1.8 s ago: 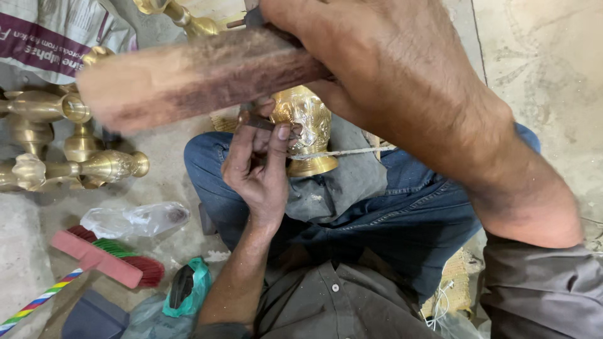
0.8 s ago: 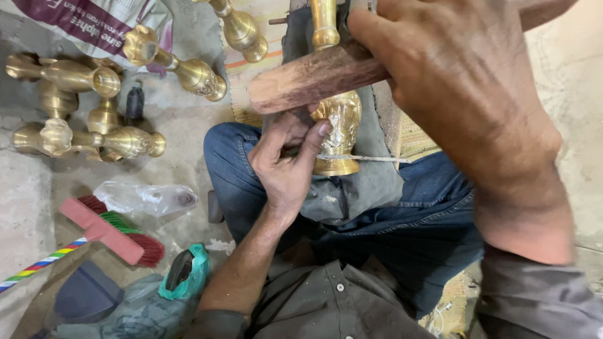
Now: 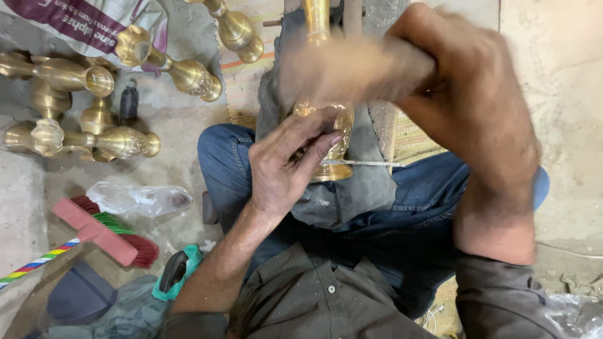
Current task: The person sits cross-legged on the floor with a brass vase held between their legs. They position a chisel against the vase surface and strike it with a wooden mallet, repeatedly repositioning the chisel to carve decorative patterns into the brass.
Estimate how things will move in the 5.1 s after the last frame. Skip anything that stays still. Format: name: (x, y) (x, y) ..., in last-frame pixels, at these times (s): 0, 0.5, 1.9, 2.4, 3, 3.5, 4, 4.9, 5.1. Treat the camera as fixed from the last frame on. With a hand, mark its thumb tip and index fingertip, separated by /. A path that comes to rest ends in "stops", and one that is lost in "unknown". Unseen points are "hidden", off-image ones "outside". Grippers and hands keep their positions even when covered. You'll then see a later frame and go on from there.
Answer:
wooden block mallet: (396, 68) (394, 11) (408, 23) (426, 11) (443, 13) (408, 34) (398, 23) (409, 10) (411, 8)
dark metal chisel: hidden (324, 61) (339, 76) (339, 77) (328, 82) (328, 87) (320, 83) (326, 63) (326, 65)
left hand: (334, 143)/(325, 120) (333, 79)/(329, 55) (346, 100)/(332, 67) (345, 104)/(333, 70) (338, 108)/(325, 72) (337, 106)/(326, 71) (332, 101)/(327, 79) (338, 79)/(333, 56) (337, 80)/(332, 57)
right hand: (375, 74)/(399, 56) (388, 28)/outside (397, 38)/(420, 8) (390, 39)/(418, 9) (407, 40)/(425, 6) (410, 42)/(419, 8) (415, 44)/(425, 18) unknown

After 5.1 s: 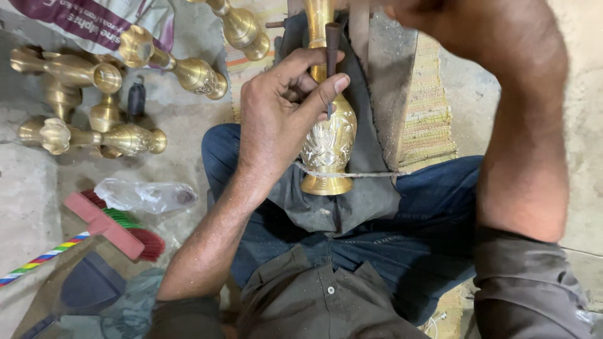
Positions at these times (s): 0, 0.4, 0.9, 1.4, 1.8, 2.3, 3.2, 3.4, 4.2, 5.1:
wooden block mallet: (424, 5) (405, 11) (415, 10) (395, 22) (409, 17) (390, 22) (421, 16) (424, 18) (387, 10) (466, 30)
dark metal chisel: (331, 68) (331, 70) (332, 71) (332, 76) (333, 77) (334, 80) (329, 81) (331, 82) (298, 87) (324, 153)
engraved brass vase: (327, 121) (327, 121) (327, 121) (327, 121) (327, 121) (327, 121) (327, 121) (327, 121) (327, 121) (329, 83)
dark grey cloth: (367, 149) (367, 149) (367, 149) (367, 149) (367, 149) (367, 149) (367, 149) (367, 149) (367, 149) (368, 115)
left hand: (341, 84)/(337, 59) (343, 84)/(337, 56) (342, 85)/(337, 59) (342, 91)/(340, 61) (342, 95)/(341, 62) (343, 97)/(343, 64) (339, 97)/(334, 67) (341, 98)/(337, 72) (316, 114)/(313, 91) (350, 167)/(349, 144)
right hand: (409, 19)/(424, 8) (400, 24)/(418, 13) (382, 28)/(415, 32) (393, 29)/(419, 35) (383, 37)/(406, 41) (390, 40)/(412, 25) (404, 28)/(425, 29) (405, 32)/(432, 33) (369, 36)/(384, 8) outside

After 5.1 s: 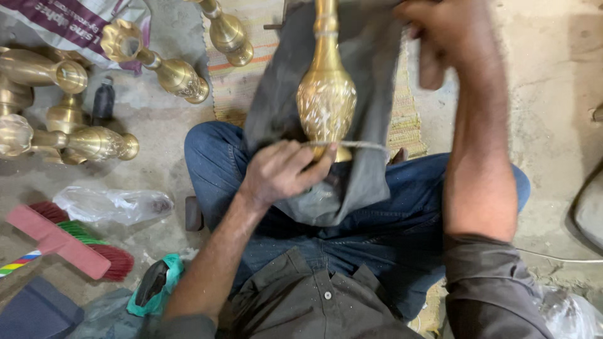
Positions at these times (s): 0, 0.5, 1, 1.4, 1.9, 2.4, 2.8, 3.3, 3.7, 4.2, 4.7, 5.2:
wooden block mallet: (431, 47) (394, 25) (444, 45) (398, 17) (425, 16) (451, 18) (412, 53) (428, 37) (411, 56) (403, 30) (393, 46) (410, 35)
dark metal chisel: (314, 153) (323, 181) (312, 145) (302, 108) (353, 87) (353, 84) (358, 84) (359, 87) (350, 91) (352, 76) stops
engraved brass vase: (326, 83) (328, 85) (344, 101) (344, 102) (345, 108) stops
dark grey cloth: (358, 115) (362, 117) (373, 120) (377, 126) stops
left hand: (335, 168)/(335, 146) (331, 173)/(339, 152) (311, 186)/(321, 155) (306, 127)/(304, 100) (355, 114)/(352, 77) (355, 111)/(352, 86) (358, 108)/(356, 78) (358, 113)/(354, 82) (348, 103)/(347, 75) (356, 96)/(353, 74) stops
right hand: (395, 0)/(401, 2) (338, 24)/outside outside (352, 0)/(380, 6) (395, 31)/(429, 21) (427, 41)/(454, 11) (405, 71)/(422, 44) (414, 57)/(432, 51) (409, 69)/(433, 52) (401, 53)/(416, 12) (381, 66)/(402, 48) (384, 51)/(409, 56)

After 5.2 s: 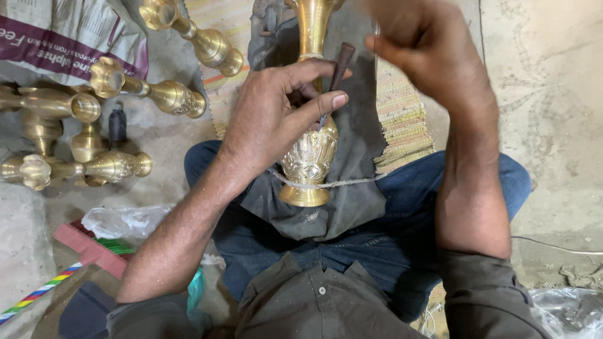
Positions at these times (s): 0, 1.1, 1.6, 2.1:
wooden block mallet: (400, 21) (390, 33) (391, 29) (409, 32)
left hand: (341, 102)/(339, 77) (334, 101)/(333, 72) (333, 101)/(331, 66) (335, 100)/(338, 70)

